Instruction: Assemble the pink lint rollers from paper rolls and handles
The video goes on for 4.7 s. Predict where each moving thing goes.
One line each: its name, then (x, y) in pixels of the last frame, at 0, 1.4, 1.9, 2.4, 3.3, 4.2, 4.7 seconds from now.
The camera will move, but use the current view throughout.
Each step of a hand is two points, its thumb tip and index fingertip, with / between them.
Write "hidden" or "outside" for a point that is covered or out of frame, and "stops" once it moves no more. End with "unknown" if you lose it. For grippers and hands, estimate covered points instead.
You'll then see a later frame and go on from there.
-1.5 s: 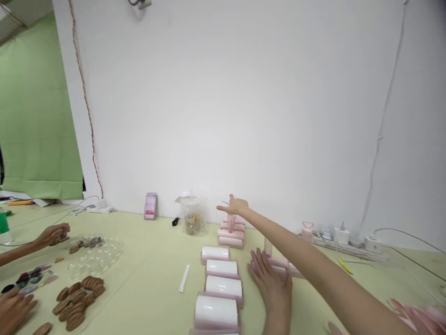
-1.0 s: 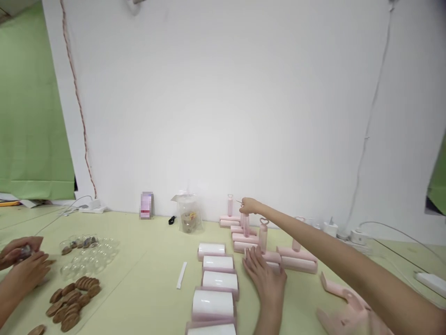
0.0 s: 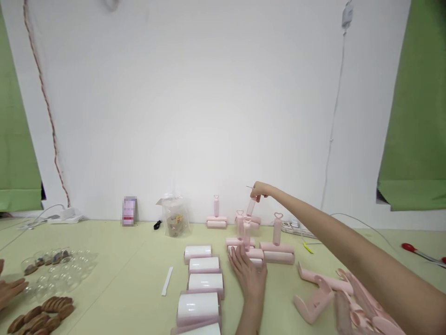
pink lint roller handle: (217, 220) (216, 220) (254, 231) outside outside outside outside
pink lint roller: (249, 217) (276, 239) stops
white paper roll: hidden hidden (243, 239) outside outside outside outside
thin metal screwdriver: (251, 188) (211, 201) hidden hidden hidden hidden (352, 280)
pink heart-shaped handle cap: (217, 197) (214, 198) (293, 215) (316, 295) (320, 313) outside hidden
left hand: (255, 258)/(242, 246) (255, 265)/(240, 244) outside unknown
right hand: (250, 200)/(251, 199) (211, 204)/(212, 200) (280, 216)/(282, 211) (318, 313)/(311, 293) (337, 322)/(328, 324) outside (360, 288)/(338, 276)

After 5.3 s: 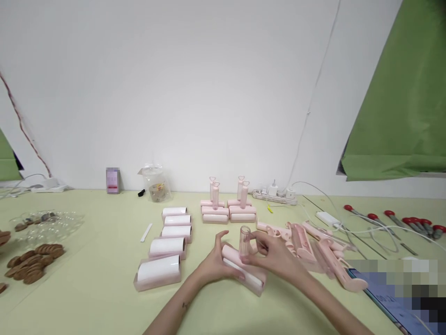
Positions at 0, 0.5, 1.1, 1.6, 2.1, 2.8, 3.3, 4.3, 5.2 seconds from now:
pink lint roller handle: (244, 260) (267, 237) (241, 260) (248, 278) (261, 282) stops
white paper roll: (241, 274) (247, 243) (226, 263) (236, 273) (250, 270) (225, 242) (215, 242) (190, 228) (235, 245)
translucent pink roller cover: (240, 280) (223, 249) (225, 247) (227, 245) (227, 245) (227, 245) (227, 245) (231, 249) (236, 256)
thin metal screwdriver: hidden hidden (258, 250) (257, 254) (271, 259) (255, 241) (254, 237) (227, 234) (277, 232)
left hand: (243, 277)/(228, 233) (222, 233)/(219, 231) (237, 252)/(231, 247) (246, 267)/(242, 259) (261, 268)/(253, 264) (236, 242)/(226, 236) (222, 241)/(214, 236) (194, 222)/(193, 219) (234, 249)/(236, 235)
right hand: (247, 251)/(249, 240) (284, 240)/(279, 234) (270, 253)/(260, 247) (274, 263)/(258, 254) (280, 270)/(263, 251) (259, 241)/(250, 238) (255, 239)/(249, 238) (223, 235)/(224, 240) (275, 241)/(273, 244)

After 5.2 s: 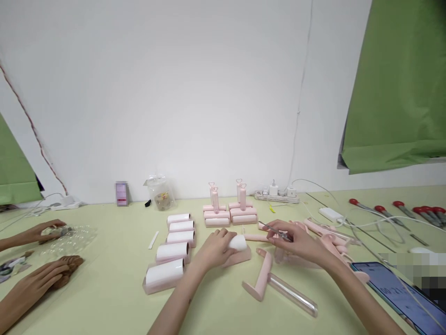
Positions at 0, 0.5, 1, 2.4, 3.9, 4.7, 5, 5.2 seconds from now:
pink lint roller handle: (266, 274) (266, 274) (266, 277) (263, 256) hidden hidden hidden hidden
pink lint roller handle: (217, 215) (217, 215) (217, 215) (217, 215) (216, 213) (235, 228) (239, 255) (239, 254)
white paper roll: (233, 246) (236, 251) (219, 239) (191, 234) stops
white paper roll: hidden hidden hidden hidden hidden (235, 239) (241, 268) (237, 267)
translucent pink roller cover: (237, 257) (238, 259) (222, 247) (190, 242) stops
translucent pink roller cover: hidden hidden hidden hidden hidden (236, 243) (242, 271) (239, 272)
thin metal screwdriver: (273, 230) (266, 240) (272, 273) (293, 272) (261, 241) (266, 249) (260, 243) (239, 246)
pink heart-shaped handle cap: (215, 190) (215, 190) (215, 190) (215, 190) (214, 189) (239, 195) (237, 220) (238, 221)
left hand: (234, 250)/(237, 236) (243, 253)/(239, 235) (228, 241)/(226, 228) (251, 279)/(234, 239) (219, 222)/(217, 212) (231, 241)/(229, 227) (238, 276)/(228, 246) (237, 276)/(224, 242)
right hand: (271, 239)/(270, 243) (263, 247)/(261, 247) (278, 291)/(282, 279) (277, 269)/(273, 264) (265, 239)/(261, 243) (262, 248)/(267, 250) (251, 247)/(252, 234) (236, 247)/(238, 238)

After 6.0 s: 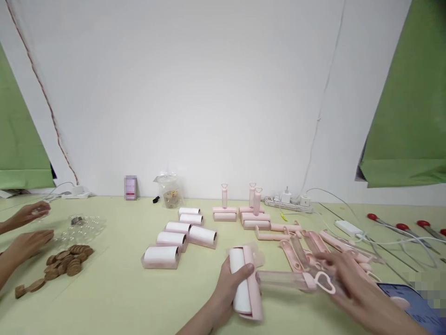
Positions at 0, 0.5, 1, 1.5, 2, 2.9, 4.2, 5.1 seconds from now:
pink lint roller handle: (256, 279) (262, 295) (262, 294) (274, 300) (290, 296) stops
white paper roll: (240, 279) (248, 290) (249, 291) (258, 292) (269, 265) (230, 251) (232, 253) (211, 236)
thin metal screwdriver: (266, 267) (276, 279) (275, 278) (279, 282) (305, 279) (266, 263) (270, 264) hidden
pink heart-shaped handle cap: (319, 281) hidden hidden hidden hidden (344, 305) (344, 305) hidden
left hand: (252, 263)/(247, 257) (261, 276)/(255, 266) (261, 278)/(256, 265) (274, 277)/(260, 268) (282, 266)/(269, 256) (239, 250)/(233, 243) (237, 255)/(231, 243) (217, 235)/(210, 226)

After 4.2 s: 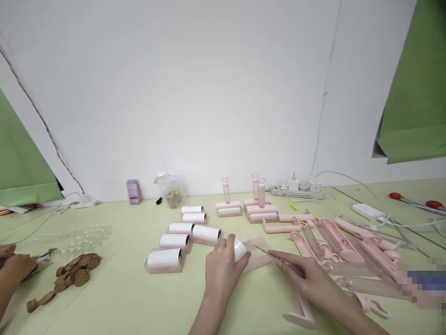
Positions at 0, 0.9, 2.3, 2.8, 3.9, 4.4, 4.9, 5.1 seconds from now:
pink lint roller handle: (304, 305) (304, 305) (304, 305) (304, 305) (304, 305) (306, 300) (279, 273) (255, 271)
white paper roll: (237, 250) (211, 235) (252, 218) (256, 222) (261, 255) (210, 248) (206, 246) (206, 246)
translucent pink roller cover: (258, 255) (258, 255) (258, 255) (258, 255) (266, 268) (212, 258) (206, 254) (206, 254)
thin metal screwdriver: (279, 260) hidden hidden hidden (297, 196) (307, 274) (304, 262) (303, 257)
left hand: (243, 252)/(235, 240) (219, 234)/(210, 225) (263, 224)/(253, 209) (265, 226)/(257, 212) (271, 263)/(259, 235) (215, 260)/(219, 237) (267, 248)/(266, 249) (258, 246)/(257, 248)

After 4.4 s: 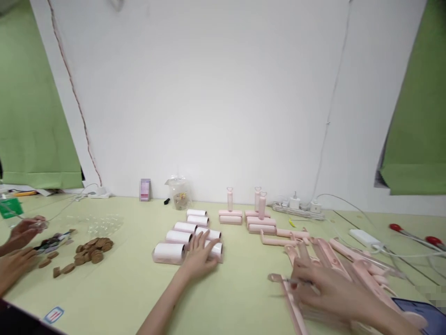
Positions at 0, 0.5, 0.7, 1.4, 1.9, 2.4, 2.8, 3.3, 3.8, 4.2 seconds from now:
pink lint roller handle: (293, 302) (272, 278) (250, 273) (251, 276) (262, 304) (250, 301) (245, 297) (241, 281) (240, 284) (244, 287)
thin metal screwdriver: (296, 282) (295, 271) (294, 267) (293, 254) (286, 271) (282, 277) (281, 281) (311, 255) (267, 281) (260, 294)
pink heart-shaped handle cap: hidden hidden hidden (292, 262) (294, 275) (286, 287) (291, 298) hidden hidden hidden
left hand: (215, 261)/(221, 241) (263, 254)/(262, 258) (255, 251)/(254, 255) (267, 294)/(259, 281) (273, 332)/(275, 326) (260, 319)/(251, 312) (247, 313)/(246, 311) (244, 258)/(251, 269) (247, 265)/(252, 279) (253, 261)/(255, 278)

